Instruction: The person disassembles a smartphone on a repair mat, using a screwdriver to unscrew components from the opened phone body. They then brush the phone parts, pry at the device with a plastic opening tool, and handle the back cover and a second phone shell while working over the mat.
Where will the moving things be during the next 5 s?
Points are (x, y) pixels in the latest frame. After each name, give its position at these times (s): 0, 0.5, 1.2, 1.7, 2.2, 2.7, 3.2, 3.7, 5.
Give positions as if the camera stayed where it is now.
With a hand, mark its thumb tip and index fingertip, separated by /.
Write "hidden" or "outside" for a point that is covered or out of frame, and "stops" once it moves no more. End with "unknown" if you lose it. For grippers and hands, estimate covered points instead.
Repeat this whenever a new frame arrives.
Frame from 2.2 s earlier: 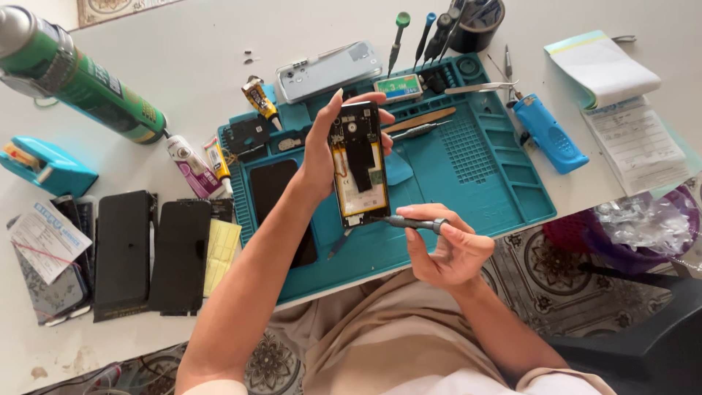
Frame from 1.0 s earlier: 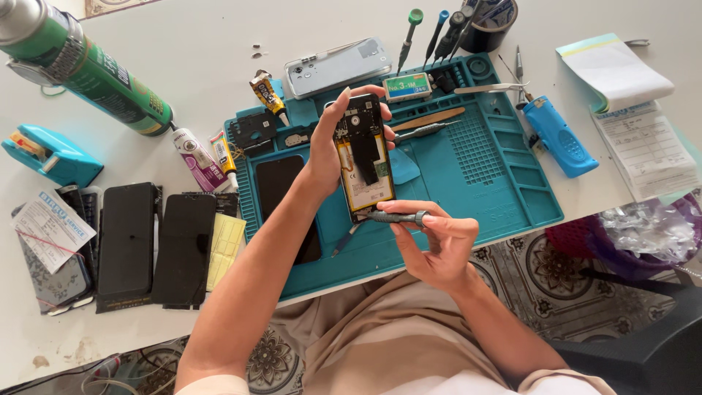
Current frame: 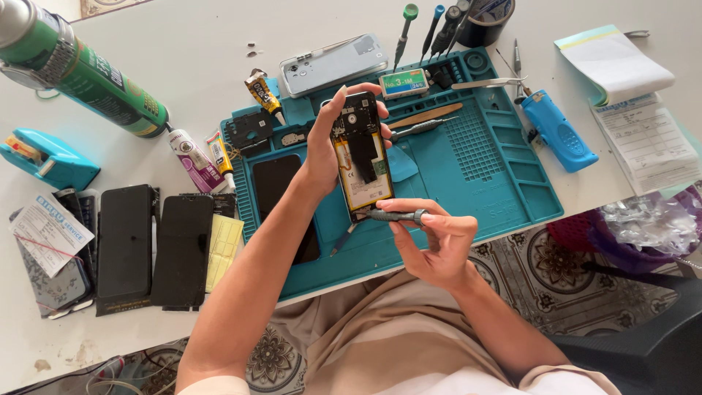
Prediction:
opened smartphone with exposed battery: (360, 156) (370, 167) (373, 171) (373, 172) (372, 171) (372, 171) (370, 171) (360, 154) (360, 155)
gray precision screwdriver: (395, 216) (478, 150) (475, 150) (476, 147) (478, 149) (475, 147) (472, 160) (429, 189) (424, 190)
left hand: (337, 91)/(380, 90) (347, 98)/(413, 122) (360, 102)/(417, 129) (361, 105)/(417, 130) (361, 106)/(418, 130) (361, 106)/(418, 129) (355, 101)/(409, 124) (334, 86)/(380, 104) (336, 86)/(379, 105)
right hand: (395, 225)/(427, 215) (475, 154)/(526, 158) (468, 155)/(517, 157) (469, 152)/(518, 156) (470, 152)/(519, 156) (468, 152)/(516, 156) (467, 164)/(516, 165) (421, 195)/(456, 181) (414, 195)/(445, 185)

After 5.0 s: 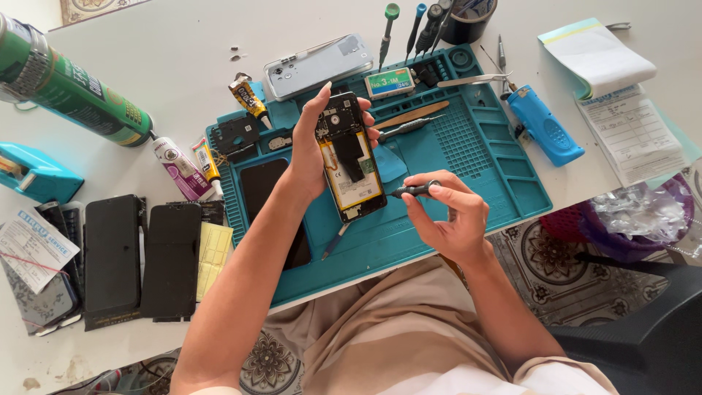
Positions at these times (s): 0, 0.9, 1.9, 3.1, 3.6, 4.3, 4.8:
opened smartphone with exposed battery: (349, 157) (349, 157) (349, 158) (358, 160) (365, 161) stops
gray precision screwdriver: (414, 190) (411, 193) (445, 176) (454, 150) (462, 147) stops
left hand: (322, 88)/(366, 106) (323, 89)/(365, 107) (325, 91)/(365, 108) (326, 98)/(391, 113) (343, 98)/(398, 117) (344, 98)/(401, 116) (339, 100)/(395, 119)
right hand: (405, 195)/(434, 184) (404, 204)/(428, 191) (442, 182)/(472, 160) (448, 155)/(496, 154) (456, 150)/(502, 154) stops

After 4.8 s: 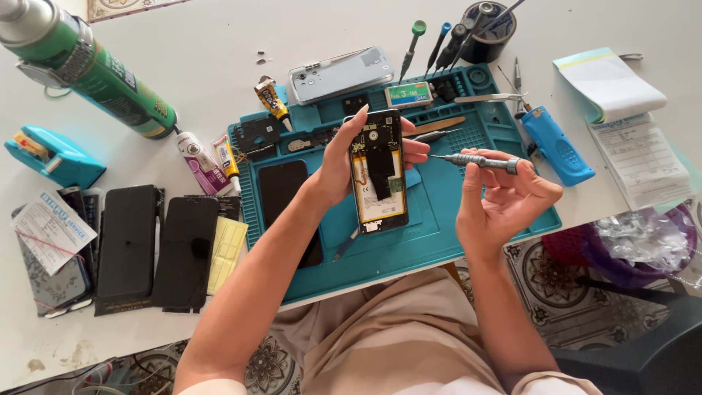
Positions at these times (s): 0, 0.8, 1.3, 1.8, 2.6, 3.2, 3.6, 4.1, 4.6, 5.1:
gray precision screwdriver: (477, 160) (475, 161) (472, 169) (411, 228) (421, 219) (421, 220) (422, 219) (422, 220) (421, 220) (419, 211)
left hand: (360, 108)/(412, 130) (359, 109)/(410, 129) (359, 108)/(409, 126) (363, 106)/(400, 124) (365, 105)/(397, 124) (366, 105)/(396, 124) (367, 105)/(397, 124) (367, 105)/(397, 124) (366, 104)/(398, 124) (365, 97)/(396, 113)
right hand: (471, 163)/(518, 168) (468, 164)/(516, 167) (467, 172)/(517, 171) (406, 234)/(445, 226) (415, 226)/(454, 220) (413, 227)/(453, 224) (413, 226)/(453, 223) (414, 226)/(452, 223) (411, 225)/(451, 221) (417, 220)/(446, 213)

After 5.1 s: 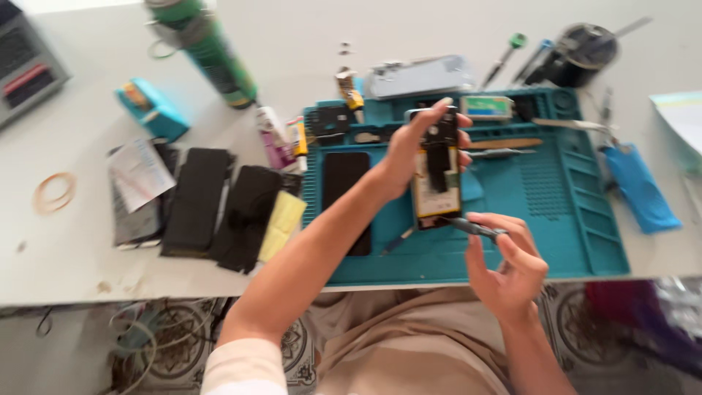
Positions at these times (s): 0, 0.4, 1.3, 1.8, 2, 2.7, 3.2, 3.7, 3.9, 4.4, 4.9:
opened smartphone with exposed battery: (438, 168) (440, 165) (439, 164) (434, 167) (433, 167) (444, 175) (443, 184) (434, 180) (437, 182) (439, 182) (443, 184)
gray precision screwdriver: (474, 227) (475, 229) (475, 227) (470, 234) (470, 235) (488, 240) (502, 244) (495, 240) (492, 242) (494, 243) (497, 248)
left hand: (441, 103)/(467, 125) (445, 104)/(469, 125) (444, 104)/(469, 124) (437, 106)/(464, 127) (438, 107)/(464, 127) (450, 136)/(478, 125) (465, 161)/(460, 128) (448, 149)/(447, 125) (452, 154)/(451, 126) (457, 157)/(455, 127) (463, 166)/(466, 130)
right hand: (468, 236)/(505, 235) (466, 233)/(500, 233) (467, 232)/(506, 234) (460, 236)/(477, 232) (459, 236)/(472, 233) (482, 239)/(497, 238) (488, 249)/(492, 233) (482, 246)/(491, 231) (481, 240)/(491, 232) (482, 246)/(486, 233) (481, 251)/(483, 237)

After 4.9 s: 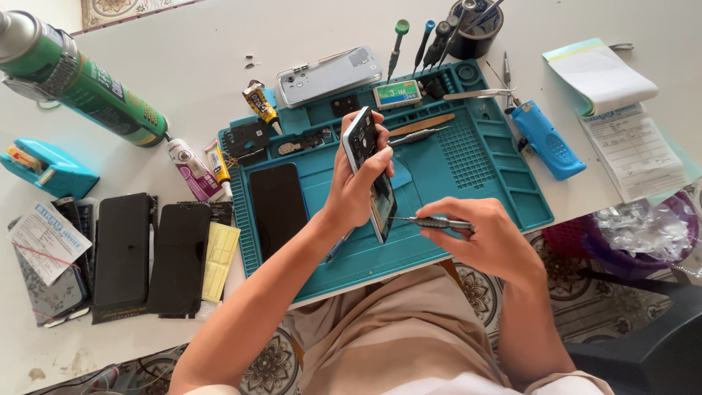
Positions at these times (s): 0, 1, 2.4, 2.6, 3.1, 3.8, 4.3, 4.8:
opened smartphone with exposed battery: (372, 176) (370, 174) (365, 169) (365, 169) (363, 169) (363, 166) stops
gray precision screwdriver: (437, 223) (431, 222) (428, 214) (427, 215) (436, 213) (434, 211) (448, 162) (440, 151)
left hand: (384, 155)/(381, 119) (381, 157)/(380, 118) (372, 142)/(376, 118) (370, 140)/(374, 118) (369, 139)/(373, 118) (369, 135)/(379, 109) (314, 99)/(381, 89) (321, 102)/(388, 104)
right hand: (423, 229)/(422, 216) (419, 226)/(425, 219) (413, 224)/(424, 213) (415, 215)/(426, 218) (412, 225)/(421, 214) (411, 210)/(419, 215) (453, 166)/(446, 152) (435, 177)/(438, 146)

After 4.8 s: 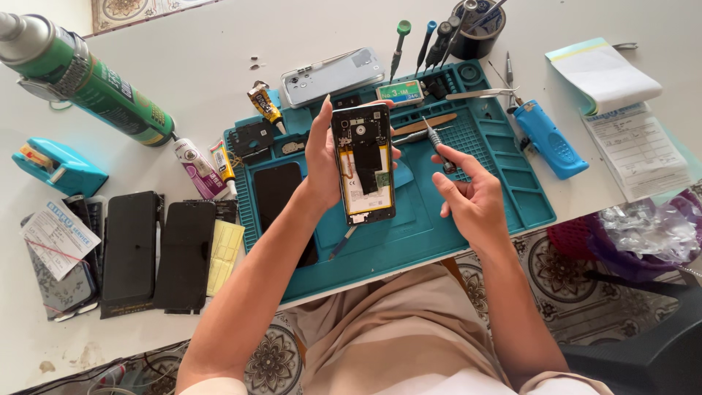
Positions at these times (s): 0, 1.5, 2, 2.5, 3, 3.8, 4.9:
opened smartphone with exposed battery: (364, 162) (331, 138) (347, 134) (346, 135) (339, 135) (335, 137) (330, 134)
gray precision screwdriver: (439, 147) (471, 205) stops
wooden-handled brush: (421, 125) (369, 89) (379, 84) (367, 86) (361, 108) (366, 142) (369, 156)
left hand: (324, 101)/(390, 103) (272, 79)/(335, 56) (298, 90)/(352, 58) (301, 92)/(350, 63) (288, 90)/(346, 66) (301, 93)/(329, 64) (330, 114)/(326, 66)
right hand: (437, 176)/(440, 145) (381, 87)/(382, 86) (388, 92)/(399, 95) (377, 102)/(389, 105) (372, 126)/(386, 127) (369, 154)/(370, 140) (372, 156)/(351, 137)

